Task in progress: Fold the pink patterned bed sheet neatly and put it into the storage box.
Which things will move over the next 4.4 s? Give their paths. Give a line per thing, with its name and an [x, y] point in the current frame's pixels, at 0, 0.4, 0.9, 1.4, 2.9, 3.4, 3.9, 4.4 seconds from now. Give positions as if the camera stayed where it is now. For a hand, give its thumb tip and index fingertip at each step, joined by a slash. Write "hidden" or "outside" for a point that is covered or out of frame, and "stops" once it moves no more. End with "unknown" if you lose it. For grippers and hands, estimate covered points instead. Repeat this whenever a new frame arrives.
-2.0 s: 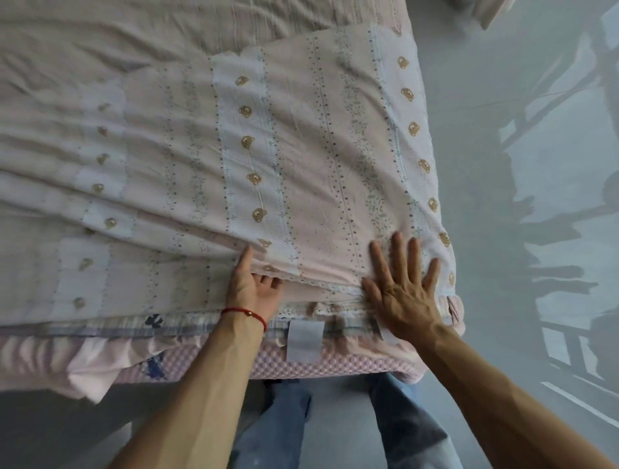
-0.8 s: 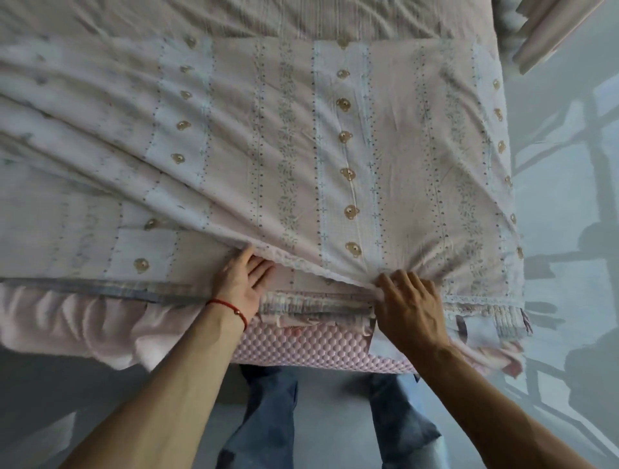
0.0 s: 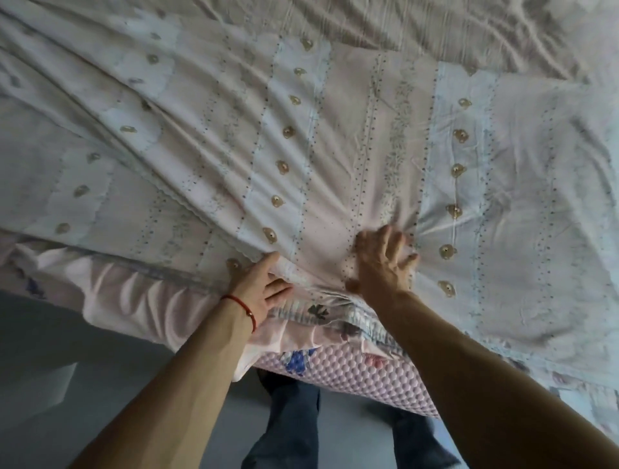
pink patterned bed sheet: [300, 174] [276, 159] [243, 145] [210, 147] [128, 135] [116, 136] [118, 133] [98, 124]
left hand: [283, 254]/[283, 261] [264, 258]/[266, 261] [185, 186]/[191, 192] [162, 240]/[163, 242] [54, 185]/[55, 192] [46, 208]/[54, 212] [22, 218]/[25, 221] [25, 215]/[25, 220]
right hand: [345, 287]/[366, 229] [377, 261]/[368, 234] [381, 266]/[370, 238] [252, 251]/[248, 281] [138, 245]/[148, 253] [108, 233]/[118, 246] [75, 236]/[67, 259] [47, 220]/[47, 174]

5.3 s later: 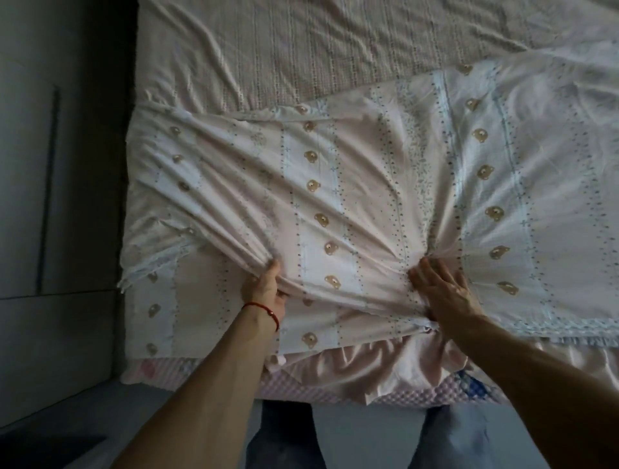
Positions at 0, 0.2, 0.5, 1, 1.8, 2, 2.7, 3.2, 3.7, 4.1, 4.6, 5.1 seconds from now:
pink patterned bed sheet: [416, 203] [407, 207] [382, 217] [366, 217] [353, 225] [357, 228] [347, 233] [321, 222] stops
left hand: [282, 258]/[280, 263] [279, 288]/[278, 289] [220, 232]/[234, 226] [193, 222]/[197, 222] [111, 298]/[108, 296] [110, 299]/[113, 296] [100, 325]/[99, 330] [111, 334]/[90, 324] [191, 275]/[195, 215] [199, 273]/[193, 207] [203, 249]/[210, 214] [218, 267]/[201, 206]
right hand: [426, 307]/[412, 262] [427, 310]/[413, 266] [435, 325]/[414, 270] [334, 284]/[333, 288] [264, 278]/[279, 288] [276, 290]/[289, 298] [284, 332]/[297, 335] [252, 331]/[291, 334] [207, 310]/[245, 256] [208, 303]/[254, 258] [227, 305]/[255, 250] [218, 299]/[240, 267]

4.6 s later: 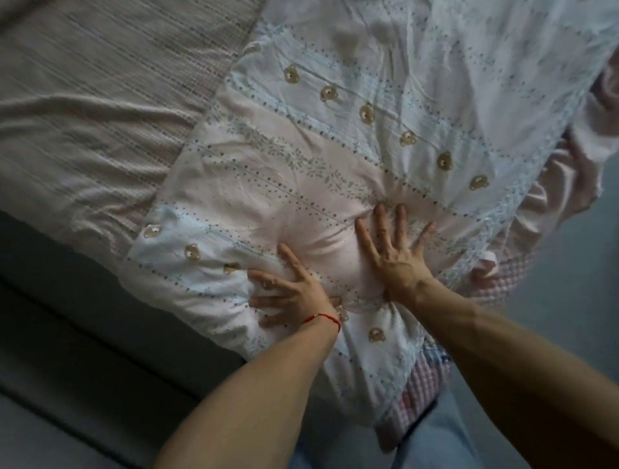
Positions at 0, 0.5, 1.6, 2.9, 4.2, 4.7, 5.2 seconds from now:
pink patterned bed sheet: [387, 135] [387, 135] [350, 186] [369, 159] [331, 183] [354, 21] [401, 45]
left hand: [308, 283]/[279, 249] [336, 280]/[268, 250] [190, 277]/[182, 249] [63, 346]/[64, 332] outside outside [14, 288]/[16, 287]
right hand: [392, 288]/[366, 217] [390, 289]/[380, 239] [374, 402]/[385, 411] outside outside outside outside

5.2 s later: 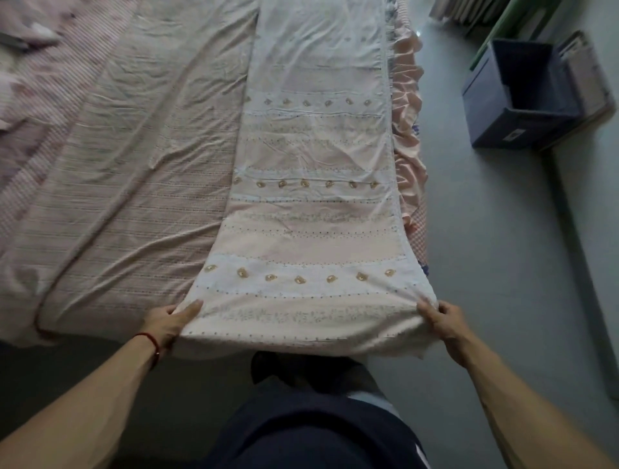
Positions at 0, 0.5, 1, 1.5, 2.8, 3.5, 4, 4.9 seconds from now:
pink patterned bed sheet: [314, 155] [316, 154] [328, 127] [316, 155] [314, 161] [312, 164] [312, 164] [319, 107]
left hand: [204, 303]/[198, 310] [199, 322]/[192, 338] [203, 219]/[197, 235] [234, 186]/[230, 201] [228, 181]/[230, 188] [261, 204]/[256, 187] [274, 251]/[267, 221] [225, 158]/[223, 155]
right hand: [417, 304]/[417, 308] [424, 329]/[425, 329] [422, 223]/[419, 233] [389, 197]/[391, 205] [387, 190]/[395, 188] [363, 213]/[372, 194] [351, 240]/[358, 213] [399, 158]/[404, 159]

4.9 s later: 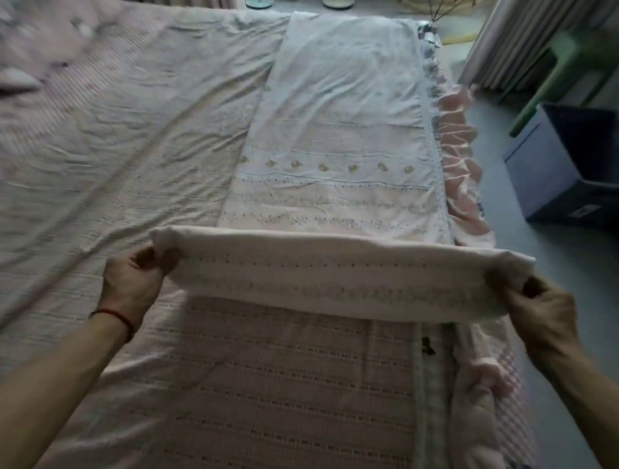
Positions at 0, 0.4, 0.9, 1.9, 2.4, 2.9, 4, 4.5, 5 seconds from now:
left hand: [178, 253]/[177, 247] [225, 210]/[216, 210] [218, 215]/[217, 214] [231, 202]/[229, 197] unknown
right hand: [490, 274]/[492, 271] [440, 229]/[443, 233] [441, 233]/[445, 222] [396, 239]/[409, 213] unknown

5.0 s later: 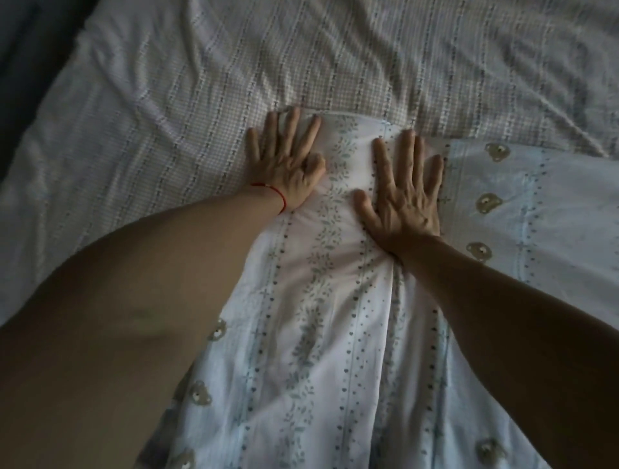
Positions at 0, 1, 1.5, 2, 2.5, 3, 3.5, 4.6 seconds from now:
pink patterned bed sheet: [426, 309] [586, 422] outside outside outside outside [565, 355] outside
left hand: [315, 153]/[310, 117] [270, 286]/[245, 225] outside [419, 418]/[374, 361] [435, 259]/[421, 284] [467, 146]/[441, 158] [452, 125]/[428, 135] outside/[402, 464]
right hand: [357, 189]/[384, 143] [426, 393]/[431, 341] outside outside outside/[606, 308] outside [533, 210]/[562, 165] [574, 453]/outside

